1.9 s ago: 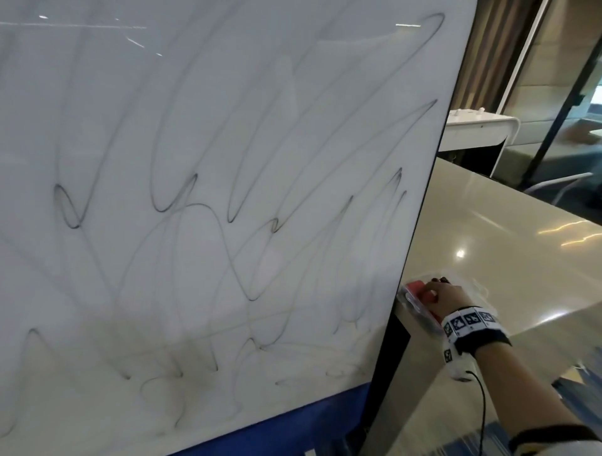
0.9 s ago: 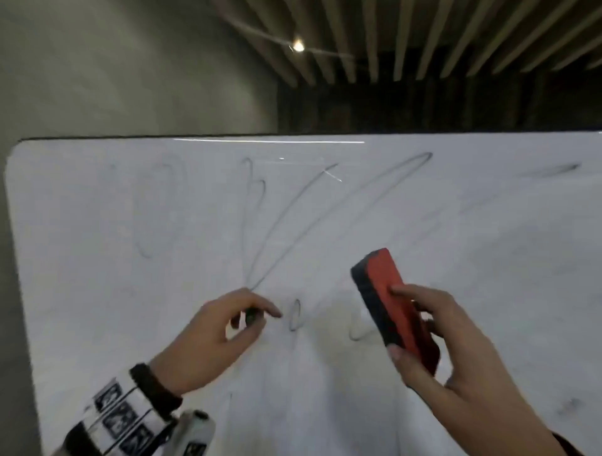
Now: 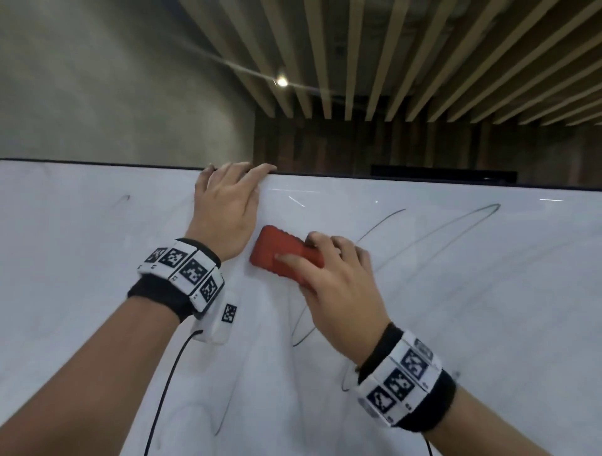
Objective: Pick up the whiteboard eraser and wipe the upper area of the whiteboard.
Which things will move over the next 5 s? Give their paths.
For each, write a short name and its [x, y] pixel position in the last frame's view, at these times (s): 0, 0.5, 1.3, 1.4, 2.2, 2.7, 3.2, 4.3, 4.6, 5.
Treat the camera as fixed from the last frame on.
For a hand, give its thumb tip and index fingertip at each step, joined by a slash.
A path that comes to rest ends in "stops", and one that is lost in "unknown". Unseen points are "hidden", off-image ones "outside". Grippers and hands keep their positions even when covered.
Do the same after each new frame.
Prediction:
red whiteboard eraser: [288, 256] [334, 204] [381, 212] [399, 205] [470, 201] [503, 212] [460, 228] [442, 299] [460, 301] [496, 281]
left hand: [252, 186]/[268, 167] [250, 187]/[268, 166] [256, 191]/[266, 168] [255, 191]/[266, 168] [274, 184]/[280, 165] [341, 207]/[338, 171] [339, 208]/[335, 172] [412, 221]/[426, 182] [413, 222]/[420, 183] [419, 221]/[419, 183]
right hand: [308, 286]/[284, 257] [346, 237]/[336, 200] [388, 244]/[383, 205] [393, 240]/[394, 201] [458, 230]/[470, 188] [483, 240]/[505, 199] [449, 259]/[460, 220] [473, 320]/[444, 296] [488, 327]/[464, 297] [515, 309]/[500, 276]

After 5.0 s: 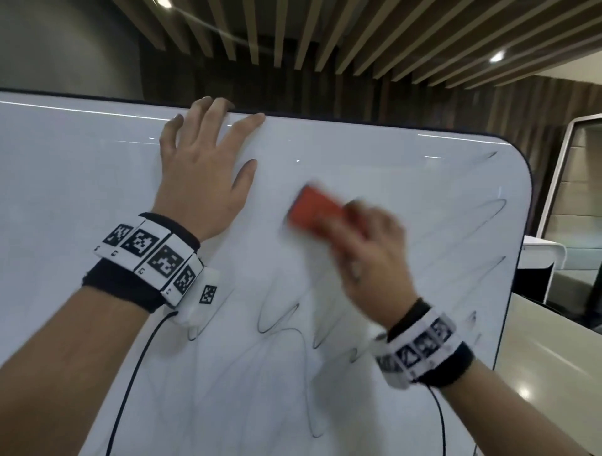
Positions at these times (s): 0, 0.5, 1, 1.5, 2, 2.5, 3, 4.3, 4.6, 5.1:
red whiteboard eraser: [325, 217] [288, 254] [363, 194] [472, 174] [494, 179] [471, 236] [430, 241] [413, 240] [450, 269] [425, 274]
left hand: [248, 158]/[249, 115] [248, 158]/[251, 116] [312, 159]/[316, 122] [315, 157]/[318, 120] [315, 157]/[319, 120] [315, 160]/[318, 121] [314, 164]/[318, 122] [332, 204]/[328, 158] [333, 206]/[328, 159] [291, 242]/[281, 191]
right hand: [340, 242]/[327, 212] [304, 270]/[286, 247] [364, 219]/[366, 183] [447, 192]/[481, 162] [468, 193]/[510, 170] [445, 241]/[486, 223] [404, 256]/[439, 231] [394, 258]/[417, 226] [423, 279]/[460, 260] [398, 282]/[435, 263]

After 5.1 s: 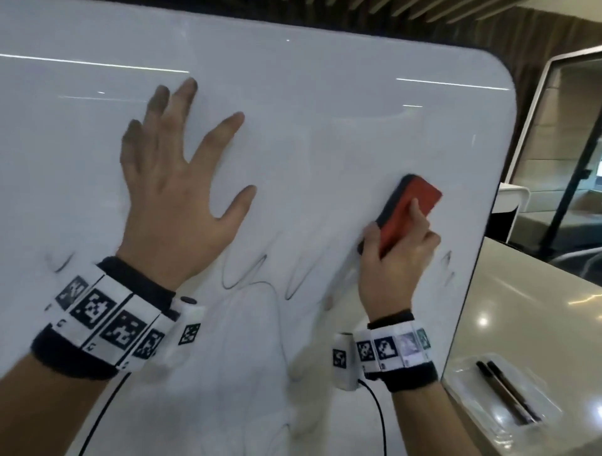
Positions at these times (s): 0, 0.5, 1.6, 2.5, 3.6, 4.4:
red whiteboard eraser: [402, 214] [390, 237] [421, 241] [407, 267] [294, 292] [326, 294]
left hand: [249, 184]/[231, 120] [226, 199]/[206, 137] [332, 221]/[321, 166] [329, 222]/[320, 162] [174, 209]/[130, 151] [173, 213]/[132, 159]
right hand: [373, 226]/[412, 203] [362, 246]/[399, 227] [398, 255]/[434, 232] [382, 281]/[416, 258] [270, 319]/[298, 284] [298, 309]/[337, 282]

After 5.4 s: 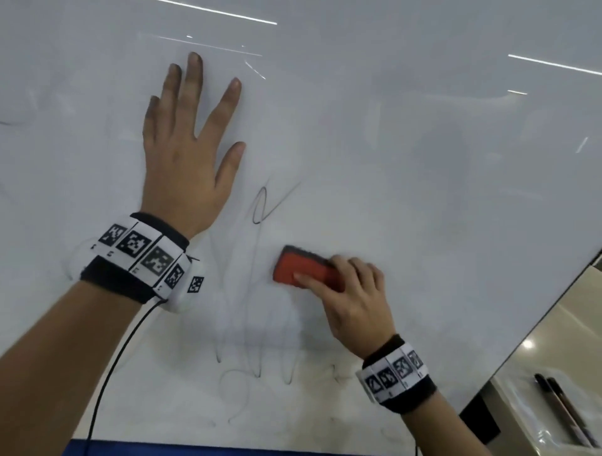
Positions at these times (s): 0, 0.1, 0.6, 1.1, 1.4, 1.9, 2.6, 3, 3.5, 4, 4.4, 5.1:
red whiteboard eraser: [310, 270] [346, 197] [278, 200] [276, 217] [258, 256] [240, 226] [234, 137] [222, 149] [269, 256] [274, 258] [246, 316] [297, 303]
left hand: [237, 138]/[226, 81] [236, 138]/[225, 81] [228, 139]/[226, 86] [186, 150]/[192, 91] [182, 147]/[187, 91] [167, 136]/[189, 92] [140, 130]/[165, 82] [146, 132]/[165, 85] [213, 189]/[193, 131] [235, 204]/[196, 137] [235, 202]/[196, 134] [273, 248]/[262, 191]
right hand: [329, 290]/[303, 270] [348, 227]/[341, 195] [289, 230]/[273, 199] [289, 245]/[272, 216] [279, 278]/[255, 252] [263, 258]/[236, 226] [251, 179]/[230, 132] [246, 194]/[218, 149] [274, 281]/[265, 257] [276, 282]/[268, 262] [261, 337]/[241, 321] [291, 317]/[292, 304]

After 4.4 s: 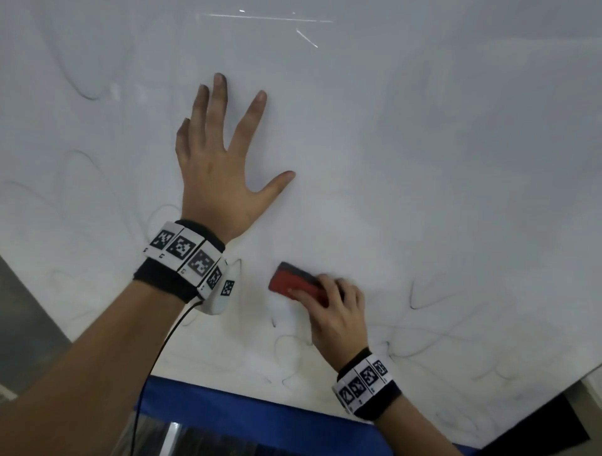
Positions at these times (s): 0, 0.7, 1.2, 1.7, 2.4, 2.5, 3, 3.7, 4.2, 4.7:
red whiteboard eraser: [301, 285] [353, 275] [343, 293] [321, 321] [353, 319] [415, 295] [479, 299] [402, 300] [535, 326] [545, 305]
left hand: [293, 167]/[254, 96] [330, 216]/[319, 155] [332, 213]/[318, 154] [339, 213]/[317, 154] [368, 212]/[376, 171] [366, 213]/[374, 171] [371, 214]/[375, 171] [403, 240]/[424, 195] [424, 252]/[441, 210] [423, 253]/[440, 211]
right hand: [315, 307]/[296, 289] [347, 289]/[348, 276] [344, 310]/[342, 297] [335, 339]/[322, 326] [363, 337]/[354, 322] [404, 311]/[414, 297] [448, 312]/[468, 301] [393, 317]/[407, 302] [496, 326]/[530, 324] [504, 312]/[538, 303]

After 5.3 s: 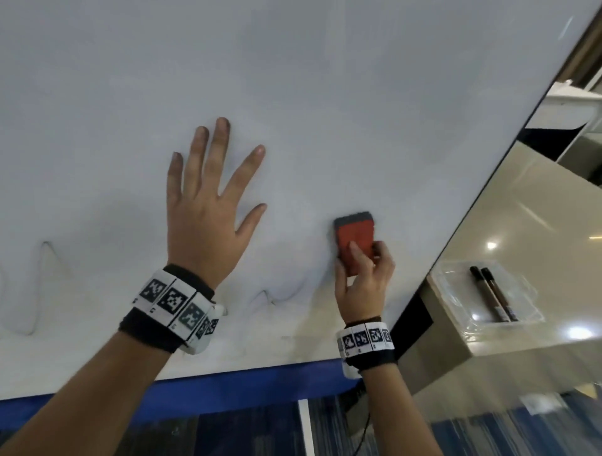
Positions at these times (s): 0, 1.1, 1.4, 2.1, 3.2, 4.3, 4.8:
red whiteboard eraser: [356, 243] [383, 282] [390, 291] [373, 301] [349, 308] [237, 312] [241, 322]
left hand: [262, 198]/[251, 147] [264, 199]/[249, 152] [265, 201]/[250, 155] [259, 206]/[249, 158] [222, 249]/[223, 192] [160, 246]/[119, 204] [158, 248]/[119, 206]

